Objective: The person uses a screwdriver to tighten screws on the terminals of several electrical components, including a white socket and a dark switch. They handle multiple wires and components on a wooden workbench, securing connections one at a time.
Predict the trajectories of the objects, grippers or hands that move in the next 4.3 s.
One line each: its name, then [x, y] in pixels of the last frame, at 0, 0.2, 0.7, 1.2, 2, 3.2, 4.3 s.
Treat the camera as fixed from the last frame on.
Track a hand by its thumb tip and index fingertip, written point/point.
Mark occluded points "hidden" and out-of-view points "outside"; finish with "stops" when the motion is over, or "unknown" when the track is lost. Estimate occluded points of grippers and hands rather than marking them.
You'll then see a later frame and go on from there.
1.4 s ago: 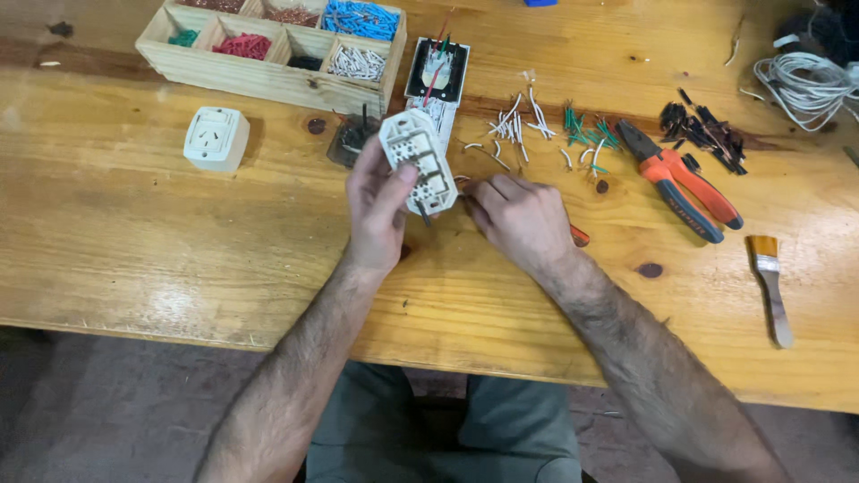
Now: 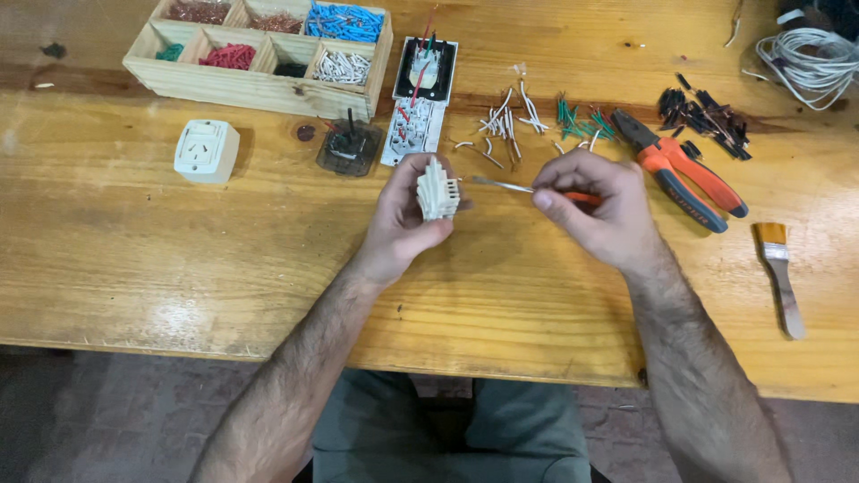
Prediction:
white triple switch: [436, 190] [431, 200] [429, 213] [433, 216] [427, 218] [427, 214] [421, 208]
orange-handled screwdriver: [540, 192] [525, 209] [520, 216] [519, 219] [505, 226] [511, 224] [502, 219]
left hand: [455, 228]/[448, 170] [440, 233]/[445, 182] [432, 227]/[445, 195] [434, 229]/[450, 204] [436, 227]/[445, 206] [436, 226]/[445, 205] [436, 229]/[439, 200]
right hand: [530, 201]/[536, 186] [516, 217]/[520, 209] [509, 228]/[513, 213] [506, 232]/[516, 218] [501, 222]/[509, 232] [495, 248]/[509, 225] [497, 227]/[505, 215]

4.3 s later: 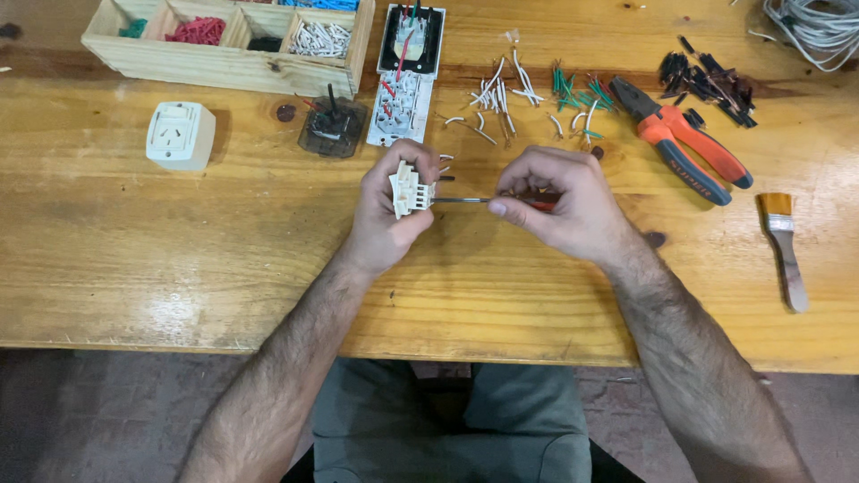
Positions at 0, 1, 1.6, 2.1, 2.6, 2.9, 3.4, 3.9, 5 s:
right hand: [489, 208]/[497, 195] [485, 207]/[499, 208] [489, 200]/[510, 215] [493, 202]/[506, 210] [489, 207]/[503, 218] [486, 212]/[495, 211] [483, 213]/[492, 215] [491, 210]/[500, 211] [485, 211]/[490, 202]

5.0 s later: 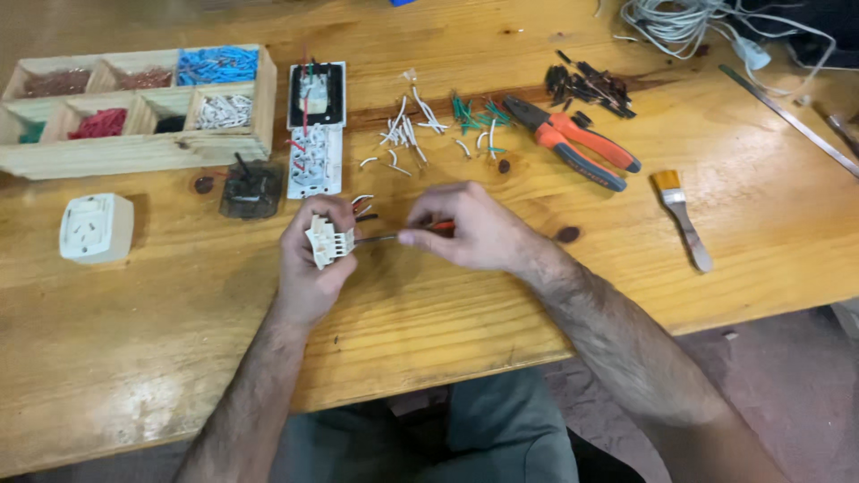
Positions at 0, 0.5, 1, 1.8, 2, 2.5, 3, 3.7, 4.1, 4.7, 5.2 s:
white triple switch: [327, 241] [328, 243] [331, 244] [331, 243] [330, 241] [306, 229] [305, 230] [333, 227] [279, 211] [404, 260] [412, 268]
orange-handled screwdriver: [403, 235] [411, 236] [403, 238] [407, 235] [405, 235] [423, 198] [419, 189] [395, 187] stops
short black wire: hidden hidden hidden hidden hidden hidden [350, 250] [385, 243] [399, 223] [405, 199] [395, 205]
left hand: [347, 258]/[345, 229] [352, 260]/[343, 235] [350, 259]/[345, 233] [351, 260]/[345, 233] [351, 259]/[345, 232] [341, 253]/[315, 217] [339, 265]/[310, 213] [372, 247]/[352, 199] [305, 219]/[288, 184] [417, 295]/[404, 234] [370, 227]/[362, 217]
right hand: [402, 241]/[406, 232] [403, 250]/[411, 236] [407, 241]/[420, 241] [402, 253]/[409, 233] [403, 249]/[410, 237] [425, 209]/[427, 195] [428, 200]/[430, 183] [389, 250]/[388, 246] [407, 239]/[413, 237] [408, 210]/[413, 210] [407, 214]/[406, 210]

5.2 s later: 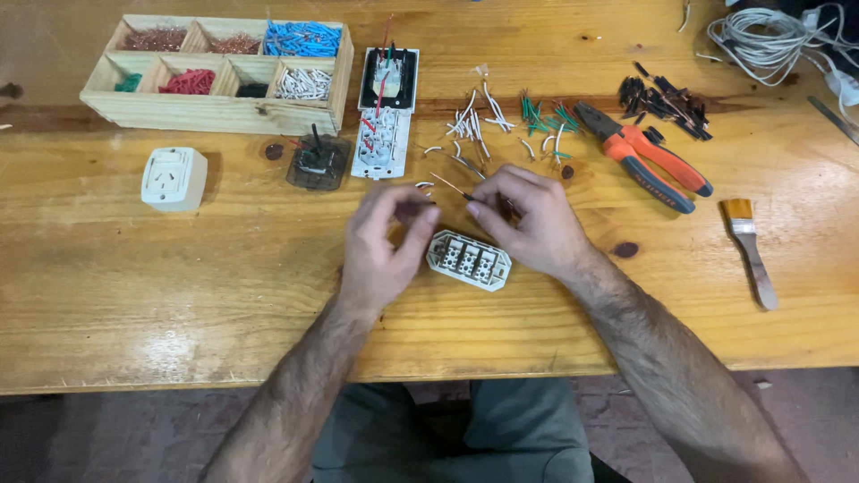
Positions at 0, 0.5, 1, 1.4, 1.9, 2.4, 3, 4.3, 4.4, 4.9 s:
white triple switch: [468, 260] [468, 260] [468, 260] [468, 260] [469, 259] [461, 234] [455, 213] [234, 183] [232, 181] [231, 176]
left hand: [437, 213]/[430, 202] [422, 197]/[417, 191] [373, 179]/[373, 179] [385, 199]/[380, 195] [381, 200]/[375, 195] [437, 239]/[427, 196] [467, 270]/[433, 164] [212, 214]/[231, 220] [211, 213]/[230, 217] [207, 217]/[223, 216]
right hand: [473, 205]/[474, 201] [470, 211]/[468, 202] [476, 198]/[476, 186] [477, 198]/[477, 191] [453, 268]/[458, 234] [465, 226]/[457, 218] [462, 213]/[441, 186] [208, 235]/[221, 164] [198, 233]/[222, 161] [257, 242]/[260, 177]

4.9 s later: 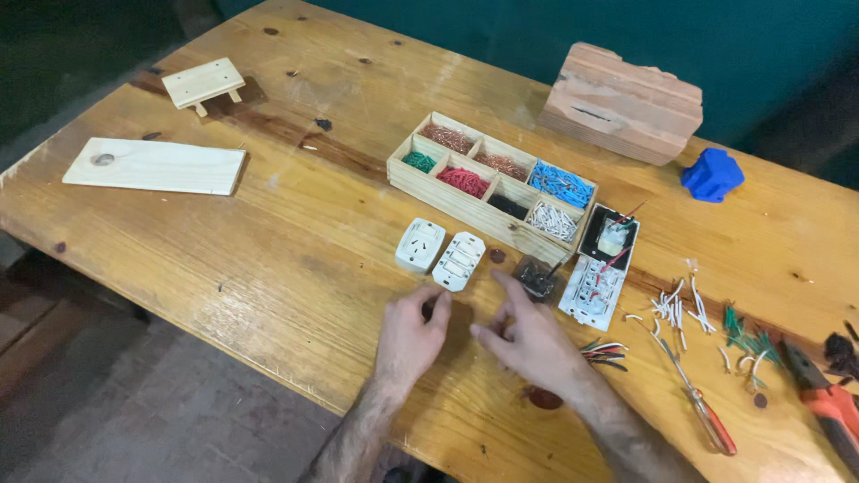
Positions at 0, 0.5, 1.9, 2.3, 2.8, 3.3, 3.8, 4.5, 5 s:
orange-handled screwdriver: [694, 392] [694, 392] [717, 405] [748, 432] [739, 439] [738, 439] [739, 443] stops
dark square switch: [537, 278] [539, 282] [635, 427] [654, 430] [657, 427] [659, 424] [662, 428] [668, 430] [672, 434]
short black wire: [553, 270] [557, 272] hidden hidden [675, 442] [675, 441] [678, 448] stops
left hand: [447, 293]/[449, 292] [549, 305]/[522, 263] [658, 450]/[652, 404] [671, 450]/[677, 425] [670, 436]/[667, 415] [671, 434]/[672, 416] [674, 443]/[673, 422] [678, 444]/[674, 425] [682, 446]/[676, 427]
right hand: [478, 333]/[492, 276] [582, 386]/[578, 378] [711, 417]/[723, 396] [747, 439]/[735, 426] [746, 440]/[733, 435] [741, 446]/[732, 434] [743, 448]/[726, 434] [721, 461]/[726, 441] [726, 457]/[722, 455]

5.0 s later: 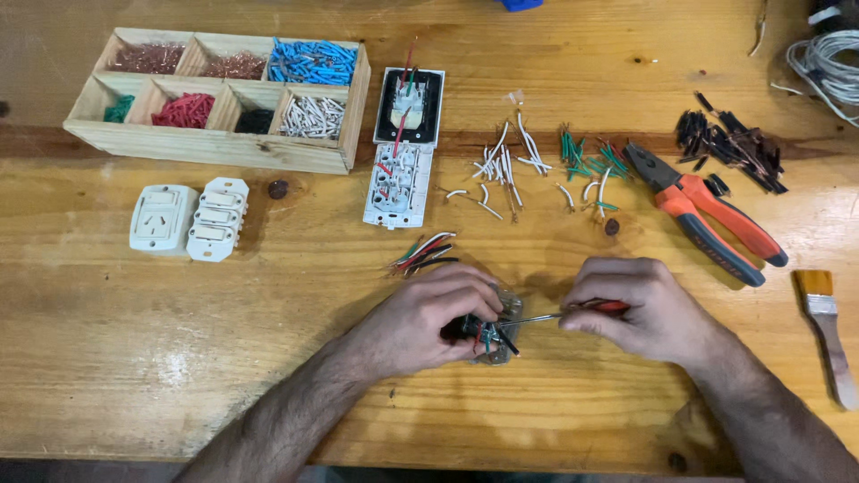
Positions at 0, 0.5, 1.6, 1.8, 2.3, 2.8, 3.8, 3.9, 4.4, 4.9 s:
orange-handled screwdriver: [564, 314] [565, 315] [579, 270] [571, 269] [532, 265] [532, 265] [532, 265] [532, 265] [532, 265] [555, 270]
short black wire: [509, 343] [509, 343] [508, 324] [509, 321] [513, 323] [538, 312] [502, 323] [466, 278] [393, 254] [410, 241]
left hand: [501, 341]/[490, 322] [499, 339]/[489, 323] [498, 340]/[491, 311] [497, 338]/[490, 307] [499, 338]/[495, 305] [507, 347]/[501, 304] [486, 325]/[478, 321] [441, 286]/[441, 282] [410, 249]/[399, 244] [475, 338]/[479, 294]
right hand: [564, 324]/[567, 319] [558, 329]/[568, 314] [571, 282]/[576, 264] [560, 282]/[563, 264] [511, 323]/[506, 313] [525, 318]/[523, 310] [522, 323]/[518, 316] [518, 318]/[516, 299] [521, 303]/[521, 303] [562, 285]/[572, 264]

